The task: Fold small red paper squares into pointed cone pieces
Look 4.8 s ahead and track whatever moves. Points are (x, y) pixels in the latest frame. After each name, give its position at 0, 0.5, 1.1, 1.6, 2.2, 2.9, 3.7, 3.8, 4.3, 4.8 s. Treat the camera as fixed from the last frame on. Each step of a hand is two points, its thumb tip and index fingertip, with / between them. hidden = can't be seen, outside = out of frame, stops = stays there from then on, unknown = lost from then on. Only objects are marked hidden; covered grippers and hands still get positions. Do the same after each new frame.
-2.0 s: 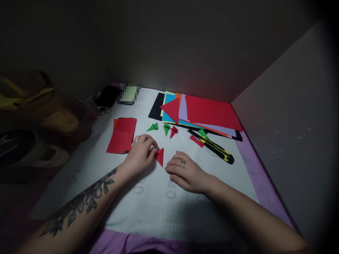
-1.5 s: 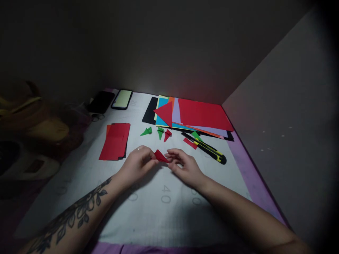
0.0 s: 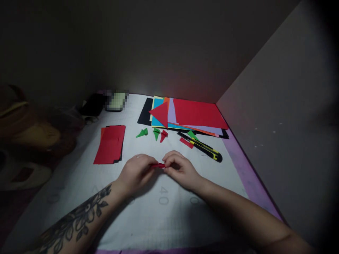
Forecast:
small folded red paper triangle: (160, 166) (157, 163) (158, 163) (158, 164) (158, 160) (152, 161) (156, 157) (159, 157) (164, 161) (167, 166)
left hand: (154, 167)/(157, 165) (157, 164)/(155, 158) (158, 164)/(154, 157) (158, 161)/(157, 160) (159, 161)/(157, 159) (159, 162)/(157, 157) (156, 159)/(152, 144) (155, 157)/(149, 142) (156, 162)/(157, 164) (160, 165)/(158, 165)
right hand: (165, 168)/(167, 169) (166, 164)/(160, 164) (164, 164)/(165, 163) (167, 163)/(165, 166) (166, 160)/(165, 158) (163, 162)/(162, 165) (159, 166)/(158, 161) (158, 165)/(159, 162) (162, 162)/(164, 161) (164, 164)/(164, 165)

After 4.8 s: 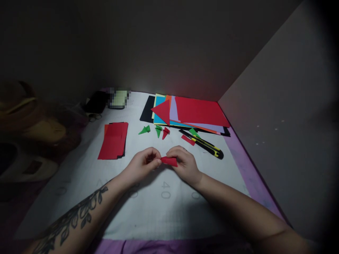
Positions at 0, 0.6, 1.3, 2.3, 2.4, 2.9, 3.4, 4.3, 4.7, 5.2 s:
small folded red paper triangle: (169, 162) (168, 158) (162, 155) (164, 156) (163, 156) (161, 158) (161, 156) (160, 157) (160, 158) (163, 158)
left hand: (162, 161)/(161, 161) (162, 158)/(161, 158) (161, 154)/(157, 149) (162, 155)/(158, 156) (162, 156)/(158, 157) (159, 156)/(156, 153) (162, 156)/(158, 155) (160, 158)/(156, 155) (159, 159)/(156, 157) (160, 157)/(157, 154)

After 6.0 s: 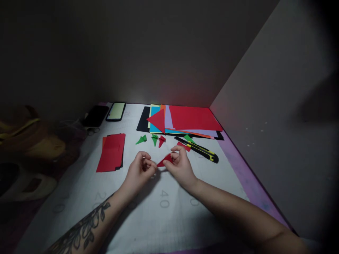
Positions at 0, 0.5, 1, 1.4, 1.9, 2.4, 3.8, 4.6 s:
small folded red paper triangle: (166, 160) (165, 163) (164, 167) (160, 156) (160, 158) stops
left hand: (156, 166)/(150, 160) (158, 168)/(157, 173) (157, 170)/(157, 174) (155, 161)/(154, 166) (159, 167)/(157, 172) (159, 168)/(159, 172) (156, 169)/(160, 163) (156, 165)/(152, 167)
right hand: (164, 162)/(172, 152) (163, 165)/(167, 154) (164, 160)/(170, 148) (157, 166)/(159, 159) (163, 159)/(167, 163) (160, 164)/(161, 164) (165, 164)/(163, 164) (163, 163)/(166, 163)

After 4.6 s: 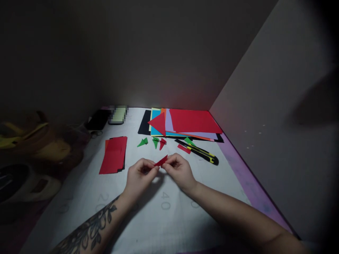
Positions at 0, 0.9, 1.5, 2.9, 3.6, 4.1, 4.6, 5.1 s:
small folded red paper triangle: (162, 162) (158, 170) (155, 163) (162, 164) (161, 163) (163, 165) (162, 169) (162, 171)
left hand: (157, 167)/(153, 169) (160, 171)/(158, 160) (154, 163)/(147, 154) (154, 164)/(157, 164) (153, 163)/(155, 161) (158, 164)/(161, 163) (161, 169)/(163, 168) (162, 170)/(161, 172)
right hand: (164, 165)/(167, 165) (162, 167)/(166, 163) (163, 164)/(168, 161) (168, 155)/(163, 160) (163, 162)/(162, 160) (164, 163)/(165, 162) (166, 166)/(164, 169) (164, 169)/(163, 173)

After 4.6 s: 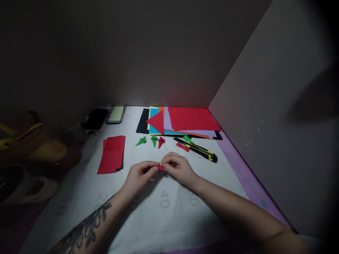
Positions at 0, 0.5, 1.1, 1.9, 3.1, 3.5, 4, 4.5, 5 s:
small folded red paper triangle: (160, 168) (160, 170) (160, 171) (156, 168) (158, 167) (160, 163) (158, 171) (151, 164) (158, 171)
left hand: (159, 168)/(161, 167) (160, 169)/(160, 170) (159, 167)/(159, 172) (155, 162)/(153, 168) (159, 166)/(153, 160) (160, 170)/(155, 159) (156, 165)/(152, 159) (147, 157)/(142, 155) (150, 162)/(147, 151)

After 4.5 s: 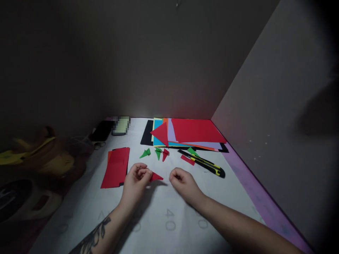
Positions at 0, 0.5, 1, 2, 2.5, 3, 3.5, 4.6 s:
small folded red paper triangle: (156, 177) (164, 185) (164, 181) (136, 148) stops
red rectangular paper slip: (115, 168) (115, 168) (115, 168) (116, 163) (116, 164) (110, 161) (150, 190) (158, 174)
left hand: (153, 170)/(147, 167) (155, 176)/(152, 163) (161, 180)/(161, 187) (118, 170)/(116, 168) (109, 168)/(113, 165) (97, 156)/(98, 150) (154, 181)/(154, 175) (160, 179)/(160, 170)
right hand: (170, 178)/(171, 181) (165, 181)/(165, 176) (165, 182)/(168, 184) (135, 148)/(132, 146) (119, 162)/(123, 156) (118, 158)/(118, 157) (164, 190)/(152, 188) (164, 175)/(169, 180)

